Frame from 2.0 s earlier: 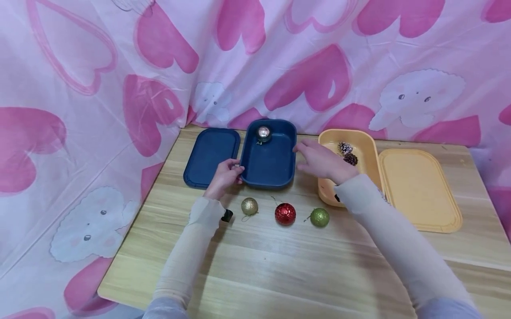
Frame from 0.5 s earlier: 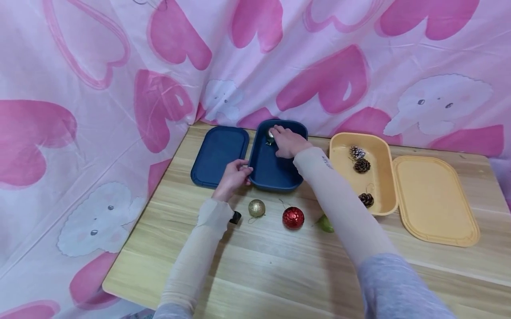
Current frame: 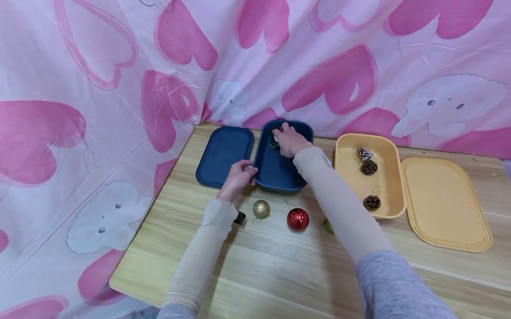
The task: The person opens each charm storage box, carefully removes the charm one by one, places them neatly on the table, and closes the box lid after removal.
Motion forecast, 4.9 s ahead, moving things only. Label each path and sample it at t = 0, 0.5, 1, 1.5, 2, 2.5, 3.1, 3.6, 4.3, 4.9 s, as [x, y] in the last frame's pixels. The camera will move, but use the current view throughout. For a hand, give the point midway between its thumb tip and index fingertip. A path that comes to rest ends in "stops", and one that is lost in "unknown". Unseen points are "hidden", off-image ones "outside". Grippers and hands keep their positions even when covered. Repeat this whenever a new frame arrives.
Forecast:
shiny rose-gold bauble: [277, 137] [279, 143] [282, 152] [282, 154] [288, 154] [298, 151] [311, 151] [335, 156] [371, 178] [410, 206]
right hand: [277, 141] [278, 145] [281, 154] [283, 156] [289, 156] [296, 151] [309, 153] [331, 156] [371, 179] [410, 206]

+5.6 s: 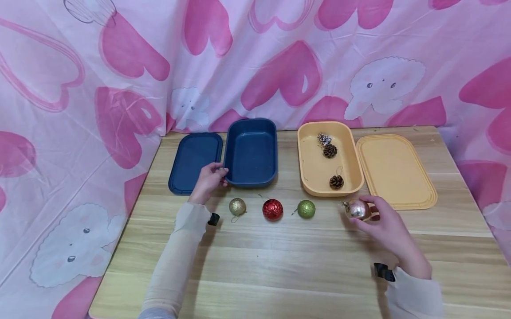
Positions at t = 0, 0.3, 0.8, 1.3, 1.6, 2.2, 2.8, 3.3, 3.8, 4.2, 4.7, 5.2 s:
right hand: [359, 210] [357, 211] [355, 210] [350, 211] [349, 211] [349, 209] [353, 207] [360, 202] [366, 184] [350, 177] [339, 179] [338, 183]

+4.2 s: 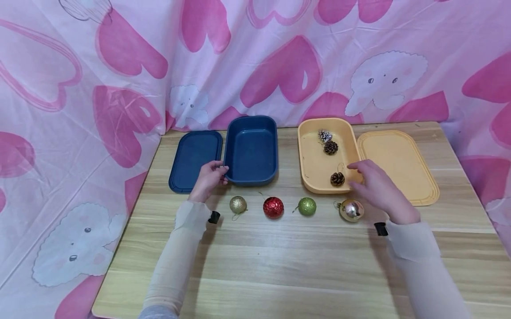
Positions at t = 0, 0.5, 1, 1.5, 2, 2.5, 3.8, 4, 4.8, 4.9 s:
brown pine cone ornament: [338, 179] [338, 179] [336, 178] [335, 177] [335, 176] [338, 169] [337, 159] [334, 161] [312, 175] [307, 178]
right hand: [351, 174] [340, 176] [339, 181] [336, 182] [336, 181] [336, 172] [338, 160] [335, 161] [311, 177] [306, 179]

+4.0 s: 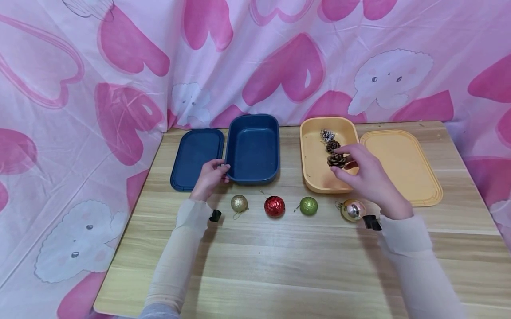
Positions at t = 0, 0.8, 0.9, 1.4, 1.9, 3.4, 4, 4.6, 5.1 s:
brown pine cone ornament: [337, 160] [314, 175] [309, 178] [284, 198] [270, 214] [259, 237] [257, 238] [252, 240] [252, 240]
right hand: [337, 161] [313, 176] [308, 179] [280, 199] [266, 217] [257, 243] [255, 243] [267, 231] [318, 184]

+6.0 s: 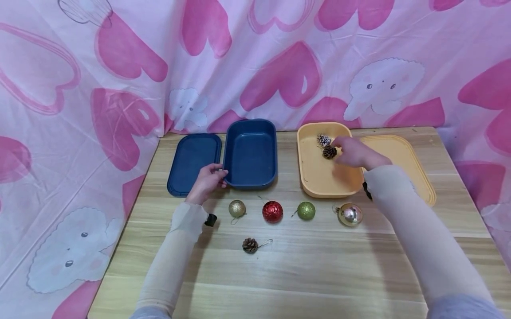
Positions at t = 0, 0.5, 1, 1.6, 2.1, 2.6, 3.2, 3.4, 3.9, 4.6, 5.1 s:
dark brown pine cone ornament: [330, 152] [330, 152] [327, 153] [325, 154] [323, 157] [322, 159] [326, 160] [328, 158] [328, 154] [320, 155] [318, 161]
right hand: [336, 153] [332, 152] [331, 153] [329, 156] [325, 160] [323, 163] [328, 162] [331, 161] [329, 155] [322, 154] [321, 161]

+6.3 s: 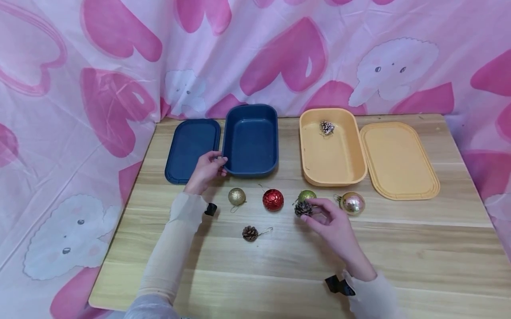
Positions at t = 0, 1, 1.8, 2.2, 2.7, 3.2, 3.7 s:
dark brown pine cone ornament: [303, 209] [294, 232] [293, 230] [293, 231] [291, 233] stops
right hand: [306, 211] [294, 237] [294, 235] [293, 234] [292, 234] [291, 235] [297, 232]

